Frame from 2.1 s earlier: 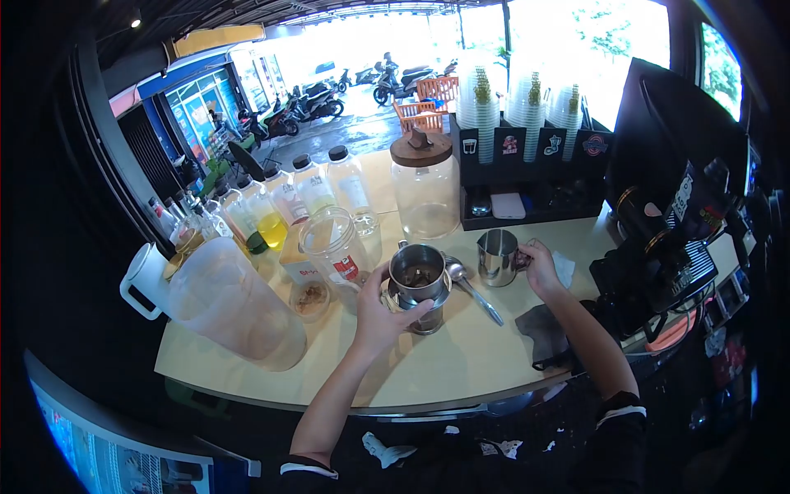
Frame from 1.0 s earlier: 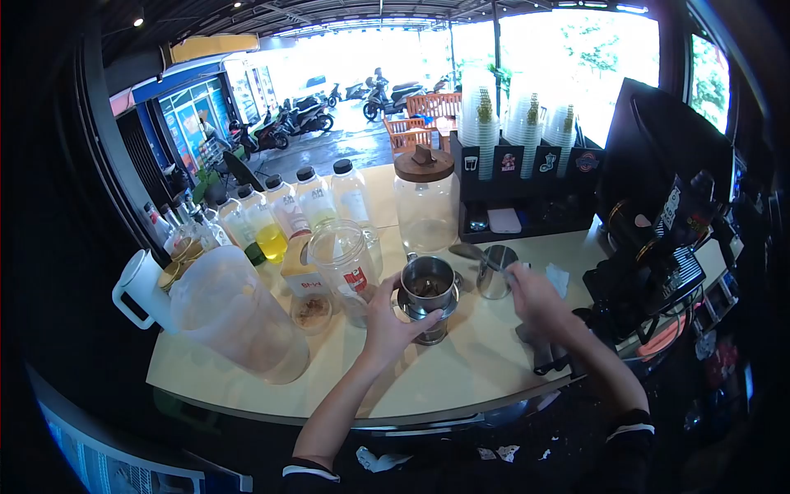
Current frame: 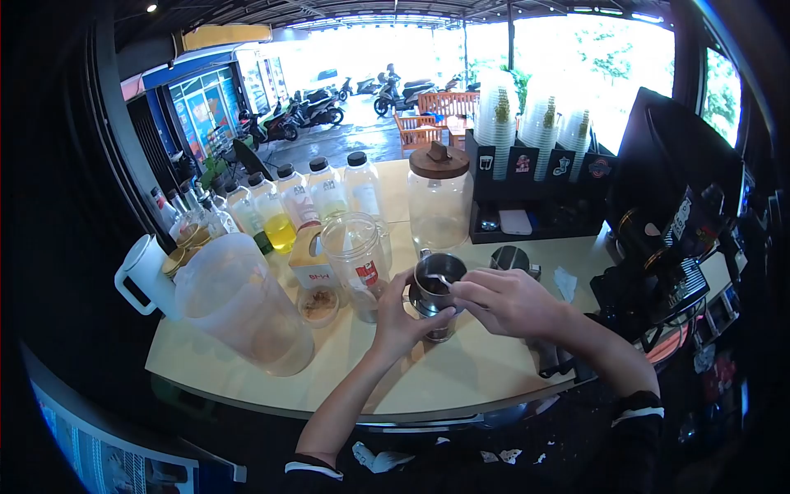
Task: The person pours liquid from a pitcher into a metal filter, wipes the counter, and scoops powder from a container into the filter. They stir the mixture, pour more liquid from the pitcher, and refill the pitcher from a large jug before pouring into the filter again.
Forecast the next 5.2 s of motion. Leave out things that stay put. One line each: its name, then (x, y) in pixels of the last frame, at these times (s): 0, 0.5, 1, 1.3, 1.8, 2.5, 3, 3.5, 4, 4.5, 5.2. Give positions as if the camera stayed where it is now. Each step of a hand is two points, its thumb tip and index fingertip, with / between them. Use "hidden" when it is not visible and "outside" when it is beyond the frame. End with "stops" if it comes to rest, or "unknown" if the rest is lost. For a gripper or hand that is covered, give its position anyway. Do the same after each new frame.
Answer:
metal coffee filter cup: (438, 283) (440, 282) (440, 282) (440, 282) (442, 280) (441, 277) (444, 273) (441, 275) (443, 268) (445, 269) (449, 263)
metal spoon: (449, 284) (453, 282) (459, 280) (456, 282) (466, 278) (460, 291) (468, 278) (469, 271) (483, 263) (485, 256) (481, 286)
left hand: (452, 309)/(421, 267) (453, 310)/(422, 267) (454, 310)/(421, 267) (453, 310)/(420, 267) (457, 304)/(425, 260) (452, 302)/(433, 251) (444, 303)/(440, 240) (436, 305)/(441, 238) (441, 300)/(449, 233) (443, 303)/(447, 234) (453, 292)/(442, 232)
right hand: (464, 306)/(462, 289) (471, 304)/(465, 290) (475, 302)/(472, 288) (475, 307)/(468, 291) (480, 304)/(473, 288) (488, 317)/(475, 294) (496, 307)/(480, 287) (493, 297)/(480, 279) (498, 272)/(487, 268) (502, 260)/(490, 261) (499, 306)/(483, 289)

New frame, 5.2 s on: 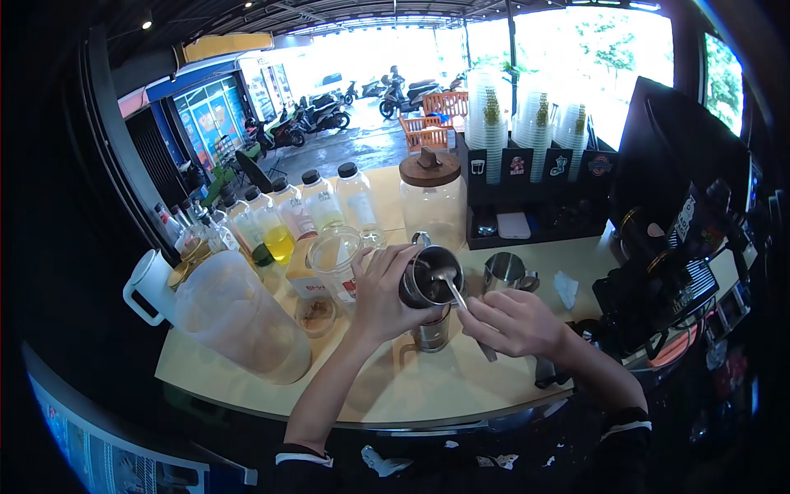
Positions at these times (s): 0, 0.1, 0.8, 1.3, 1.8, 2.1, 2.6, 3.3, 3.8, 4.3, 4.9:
metal coffee filter cup: (431, 277) (431, 279) (436, 281) (437, 287) (431, 290) (430, 290) (427, 289) (428, 288) (430, 296) stops
metal spoon: (460, 301) (460, 304) (456, 300) (462, 302) (461, 305) (460, 297) (454, 298) (454, 302) (470, 308) (466, 285) (464, 289)
left hand: (437, 306)/(422, 246) (438, 307)/(424, 249) (442, 308)/(428, 252) (443, 312)/(427, 257) (444, 312)/(418, 258) (443, 315)/(417, 257) (440, 315)/(417, 253) (441, 313)/(419, 252) (431, 325)/(428, 259) stops
right hand: (481, 321)/(461, 305) (479, 322)/(460, 305) (473, 322)/(461, 306) (473, 320)/(466, 306) (476, 331)/(464, 312) (472, 325)/(464, 312) (473, 330)/(455, 310) (476, 330)/(458, 308) (469, 323)/(462, 310) (472, 269)/(464, 285) (470, 274)/(461, 287)

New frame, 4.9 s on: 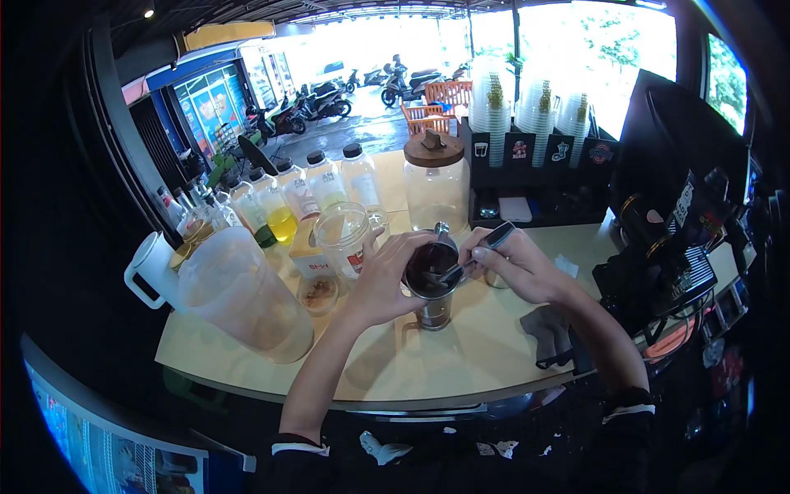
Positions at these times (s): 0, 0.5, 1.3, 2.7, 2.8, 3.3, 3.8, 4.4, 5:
metal spoon: (469, 259) (471, 249) (485, 245) (466, 284) (463, 280) (464, 277) (457, 261) (459, 270) (478, 271)
right hand: (476, 244)/(466, 257) (471, 241)/(465, 254) (487, 248)/(484, 232) (481, 304)/(467, 281) (479, 303)/(466, 280) (473, 296)/(465, 272) (463, 269)/(463, 257) (463, 287)/(461, 269) (472, 274)/(469, 258)

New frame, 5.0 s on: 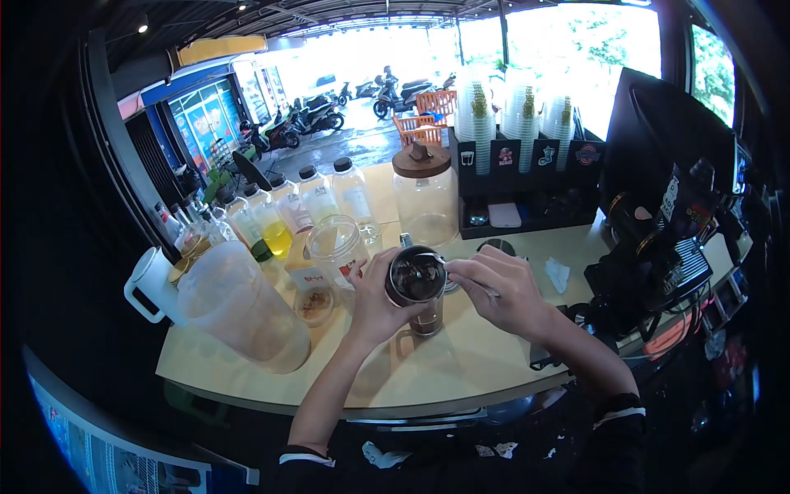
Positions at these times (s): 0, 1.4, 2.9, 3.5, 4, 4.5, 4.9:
metal spoon: (462, 275) (420, 256) (370, 248) (374, 251) stops
small steel pitcher: (496, 249) (496, 249) (467, 228) (440, 229) (439, 229) stops
left hand: (431, 302)/(404, 247) (409, 264)/(406, 252) (376, 246)/(364, 238) (378, 250)/(366, 243) (379, 250)/(367, 240) stops
right hand: (456, 278)/(452, 263) (429, 264)/(435, 244) (474, 193)/(482, 204) (432, 194)/(449, 197) (429, 200)/(444, 198) (428, 203)/(445, 201) (425, 205)/(443, 203)

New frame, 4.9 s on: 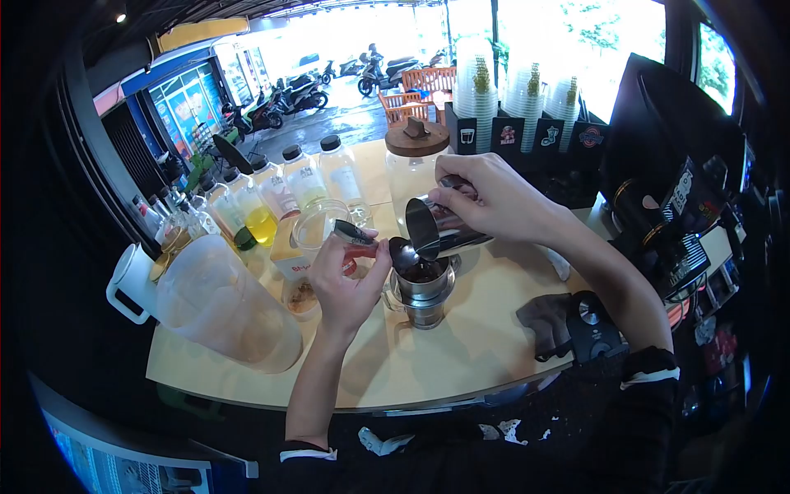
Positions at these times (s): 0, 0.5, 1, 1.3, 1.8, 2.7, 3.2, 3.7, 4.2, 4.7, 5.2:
metal spoon: (378, 245) (373, 248) (365, 251) (369, 255) (371, 255) (368, 262) (374, 259) (383, 258) (404, 273) (416, 283) (433, 273)
small steel pitcher: (446, 224) (452, 219) (443, 220) (439, 220) (460, 215) (424, 223) (452, 216) (480, 220) (496, 260) (490, 268) (495, 256)
left hand: (384, 241)/(370, 232) (376, 246)/(362, 237) (370, 248)/(356, 244) (373, 252)/(359, 247) (374, 252)/(362, 247) (371, 257)/(360, 253) (374, 256)/(365, 250) (386, 255)/(375, 250) (408, 266)/(396, 261) (417, 275)/(410, 273) (436, 278)/(437, 262)
right hand: (434, 191)/(454, 188) (439, 185)/(460, 182) (431, 188)/(452, 183) (425, 191)/(444, 186) (454, 185)/(466, 181) (411, 196)/(435, 192) (443, 190)/(454, 183) (481, 186)/(496, 188) (513, 231)/(517, 243) (519, 252)/(516, 260) (463, 290)/(441, 267)

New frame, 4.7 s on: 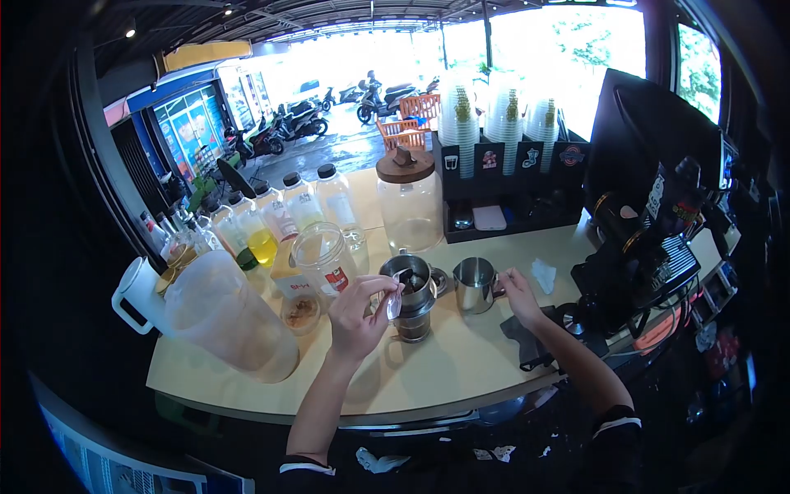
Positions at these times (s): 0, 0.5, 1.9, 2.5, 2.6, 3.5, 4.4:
metal spoon: (396, 291) (411, 282) (415, 292) (412, 289) (412, 288) (418, 279) (436, 286)
small steel pitcher: (474, 284) (468, 268) stops
left hand: (398, 285)/(390, 282) (415, 288)/(415, 274) (421, 300)/(395, 267) (423, 302)/(394, 265) (425, 303)/(396, 265) (415, 308)/(397, 253) (407, 308)/(399, 246)
right hand: (501, 268)/(499, 276) (438, 297)/(416, 276) (428, 321)/(414, 305) (422, 315)/(414, 298) (427, 310)/(419, 292) (430, 296)/(420, 283) (439, 284)/(428, 282)

